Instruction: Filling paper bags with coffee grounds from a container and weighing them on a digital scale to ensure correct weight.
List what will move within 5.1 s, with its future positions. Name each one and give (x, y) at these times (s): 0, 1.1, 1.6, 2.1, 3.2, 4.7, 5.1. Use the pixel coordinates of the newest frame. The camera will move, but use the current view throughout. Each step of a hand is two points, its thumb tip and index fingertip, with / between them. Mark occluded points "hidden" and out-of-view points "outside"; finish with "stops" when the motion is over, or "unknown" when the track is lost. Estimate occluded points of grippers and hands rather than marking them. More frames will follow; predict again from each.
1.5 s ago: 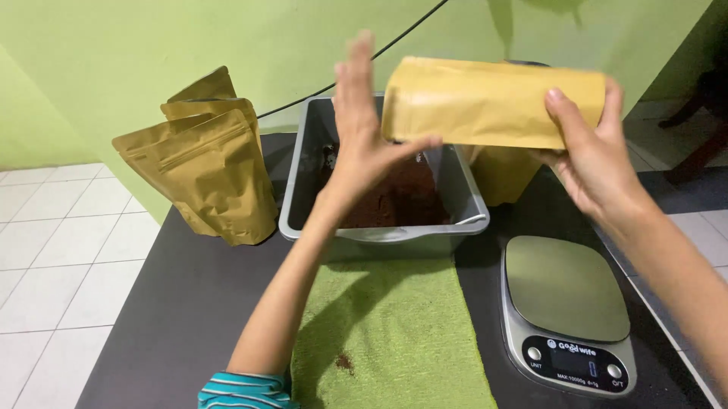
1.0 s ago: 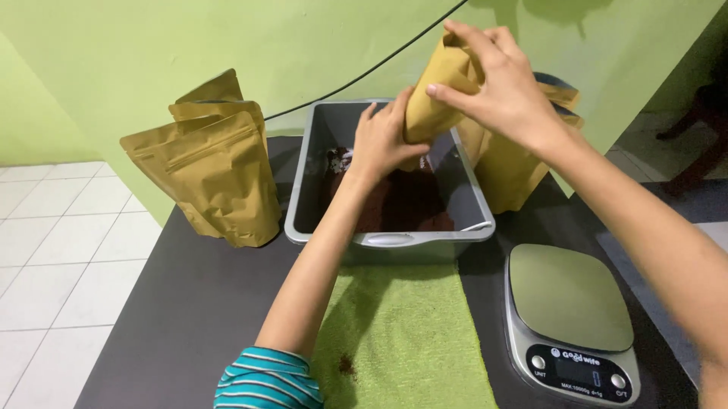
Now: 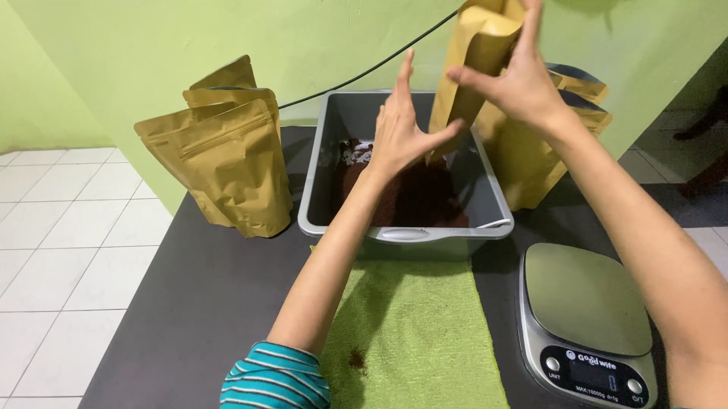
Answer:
kraft paper pouch: (469, 80) (447, 97) (431, 77) (426, 73) (467, 84) (537, 167) (546, 169)
kraft paper pouch: (227, 170) (227, 170) (227, 170) (227, 170) (227, 170) (233, 171) (213, 174)
left hand: (460, 124)/(410, 51) (462, 122)/(429, 60) (455, 107)/(419, 93) (449, 109)/(413, 82) (451, 141)/(436, 72) (215, 128)/(216, 125) (199, 102)/(194, 105)
right hand: (448, 72)/outside (443, 76)/(484, 16) (456, 68)/(477, 26) (432, 96)/outside (483, 86)/(508, 23) (530, 218)/(544, 208) (572, 238)/(559, 237)

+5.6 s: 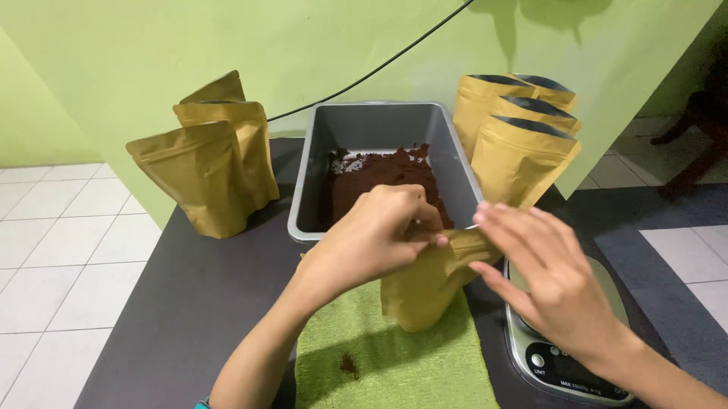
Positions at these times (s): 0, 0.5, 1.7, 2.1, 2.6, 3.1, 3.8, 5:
kraft paper pouch: (430, 278) (427, 284) (442, 312) (458, 327) (479, 265) (504, 204) (485, 111) (409, 101)
left hand: (446, 239)/(435, 240) (458, 248)/(447, 270) (435, 275)/(407, 276) (472, 246)/(479, 249) (442, 318)/(512, 211) (481, 255)/(491, 194) (467, 160)/(355, 72) (426, 143)/(387, 81)
right hand: (474, 272)/(483, 217) (471, 265)/(473, 248) (495, 334)/(477, 333) (486, 301)/(468, 296) (538, 214)/(528, 200) (598, 163)/(606, 115) (553, 108)/(550, 104) (398, 74)/(407, 24)

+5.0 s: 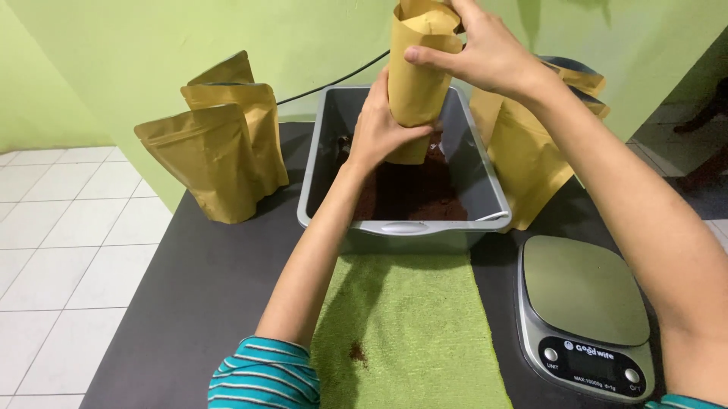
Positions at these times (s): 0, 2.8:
kraft paper pouch: (419, 82) (443, 60)
left hand: (435, 127)/(396, 61) (421, 100)/(397, 96)

